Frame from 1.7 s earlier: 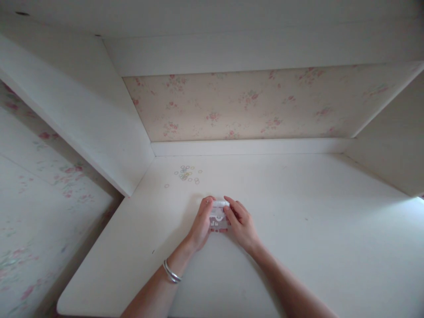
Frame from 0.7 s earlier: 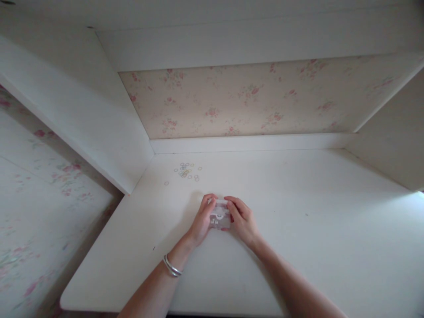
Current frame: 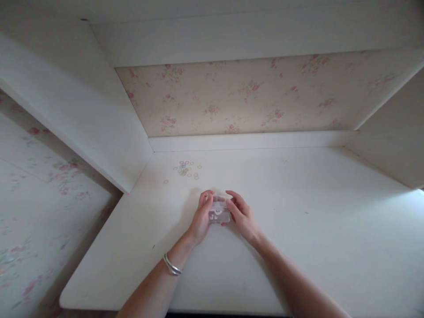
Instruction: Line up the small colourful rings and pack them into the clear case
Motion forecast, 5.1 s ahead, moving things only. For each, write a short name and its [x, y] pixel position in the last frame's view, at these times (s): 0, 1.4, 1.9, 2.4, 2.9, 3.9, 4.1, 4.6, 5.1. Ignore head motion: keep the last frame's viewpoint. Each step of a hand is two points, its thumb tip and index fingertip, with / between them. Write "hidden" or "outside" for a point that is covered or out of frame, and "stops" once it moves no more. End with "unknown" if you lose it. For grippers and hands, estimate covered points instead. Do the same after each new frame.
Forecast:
clear plastic case: [220, 210] [230, 205] [263, 202] [292, 200] [317, 198] stops
bunch of small colourful rings: [185, 168] [185, 168] [185, 168] [185, 168] [185, 168] [194, 167] [194, 168] [197, 170] [197, 172]
left hand: [211, 196]/[214, 194] [225, 204]/[229, 210] [228, 209]/[232, 211] [230, 212]/[233, 218] [219, 207]/[222, 211] [204, 168]/[202, 164] [203, 167]/[204, 166] [206, 172]/[201, 164] [203, 170]/[207, 170]
right hand: [228, 201]/[224, 195] [240, 206]/[234, 201] unknown

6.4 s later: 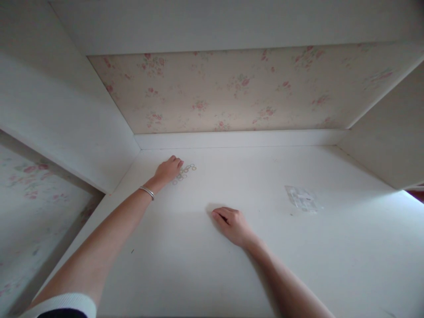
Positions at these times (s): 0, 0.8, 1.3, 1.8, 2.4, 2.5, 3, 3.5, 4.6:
bunch of small colourful rings: [182, 173] [205, 180] [216, 186] [218, 190] [224, 189] [224, 189] [222, 190] [220, 189] [222, 186]
left hand: [182, 163]/[180, 165] [213, 179]/[215, 179] [222, 183]/[223, 178] [219, 178]/[222, 173] [228, 196]/[233, 193] [227, 194]/[230, 192] [213, 189]/[215, 186] [215, 210]/[219, 204] [199, 219]/[203, 223]
right hand: [216, 213]/[214, 222] [215, 214]/[213, 221] [216, 214]/[215, 222] [218, 213]/[214, 218] [225, 205]/[221, 212] [228, 203]/[224, 209] [232, 202]/[230, 198] [225, 206]/[222, 201] [225, 202]/[224, 202]

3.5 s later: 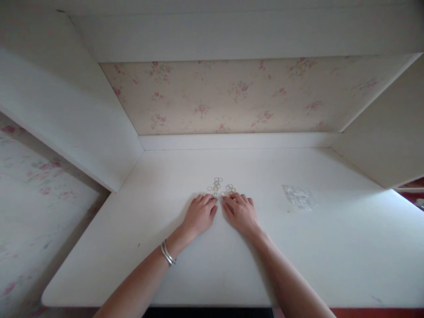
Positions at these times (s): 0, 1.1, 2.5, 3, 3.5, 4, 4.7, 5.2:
left hand: [217, 206]/[220, 201] [202, 214]/[206, 218] [218, 201]/[219, 202] [222, 193]/[224, 194] [211, 210]/[213, 210] [209, 219]/[211, 219] [208, 217]/[210, 219] [204, 212]/[207, 213]
right hand: [226, 203]/[223, 198] [226, 199]/[224, 200] [233, 206]/[231, 206] [233, 205]/[230, 205] [232, 205]/[229, 206] [232, 205]/[229, 206] [235, 194]/[232, 190] [234, 194]/[232, 193]

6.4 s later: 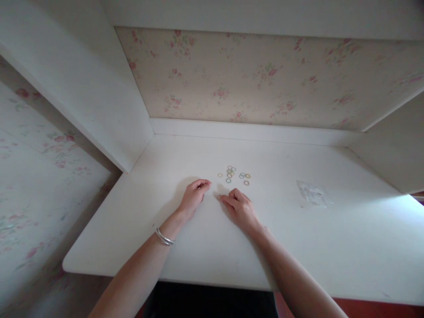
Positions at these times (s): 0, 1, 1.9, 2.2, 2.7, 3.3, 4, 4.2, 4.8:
left hand: [211, 184]/[212, 185] [214, 185]/[213, 186] [251, 184]/[249, 186] [250, 184]/[249, 186] [225, 192]/[226, 192] [220, 199]/[223, 199] [212, 189]/[213, 190] stops
right hand: [225, 200]/[219, 200] [254, 187]/[250, 186] [270, 180]/[263, 179] [268, 180]/[261, 179] [251, 189]/[247, 185] [251, 189]/[247, 190] [240, 192]/[235, 192] [226, 197]/[221, 197] [239, 190]/[235, 190]

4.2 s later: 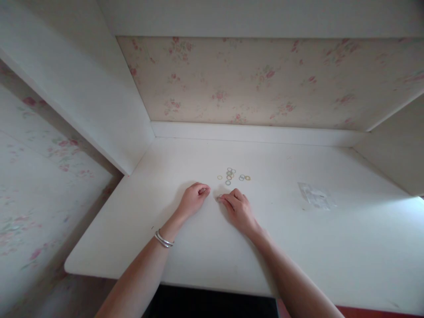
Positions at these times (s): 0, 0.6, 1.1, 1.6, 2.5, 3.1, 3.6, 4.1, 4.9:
small green ring: hidden hidden hidden hidden [236, 185] [228, 199] stops
left hand: [209, 190]/[210, 191] [210, 190]/[211, 191] [211, 191]/[212, 192] [212, 190]/[212, 192] [212, 191]/[212, 193] [212, 191]/[213, 193] [212, 191]/[213, 193] [213, 191]/[213, 193] [228, 176]/[230, 178]
right hand: [225, 200]/[220, 199] [238, 192]/[234, 192] [247, 189]/[244, 190] [239, 192]/[236, 186] [239, 186]/[235, 186] [231, 200]/[228, 201] [247, 187]/[243, 188] [247, 189]/[241, 190] [249, 186]/[243, 188]

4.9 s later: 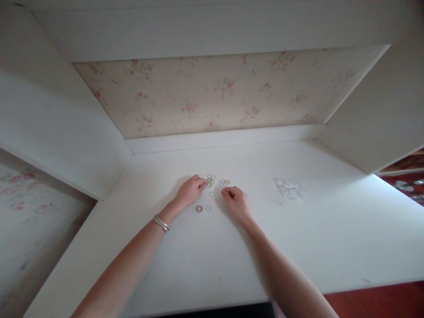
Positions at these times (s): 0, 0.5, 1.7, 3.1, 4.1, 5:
right hand: [225, 191]/[221, 193] [224, 191]/[221, 193] [224, 192]/[220, 194] [205, 183]/[206, 186] [209, 209]/[207, 211] [208, 211]/[206, 212]

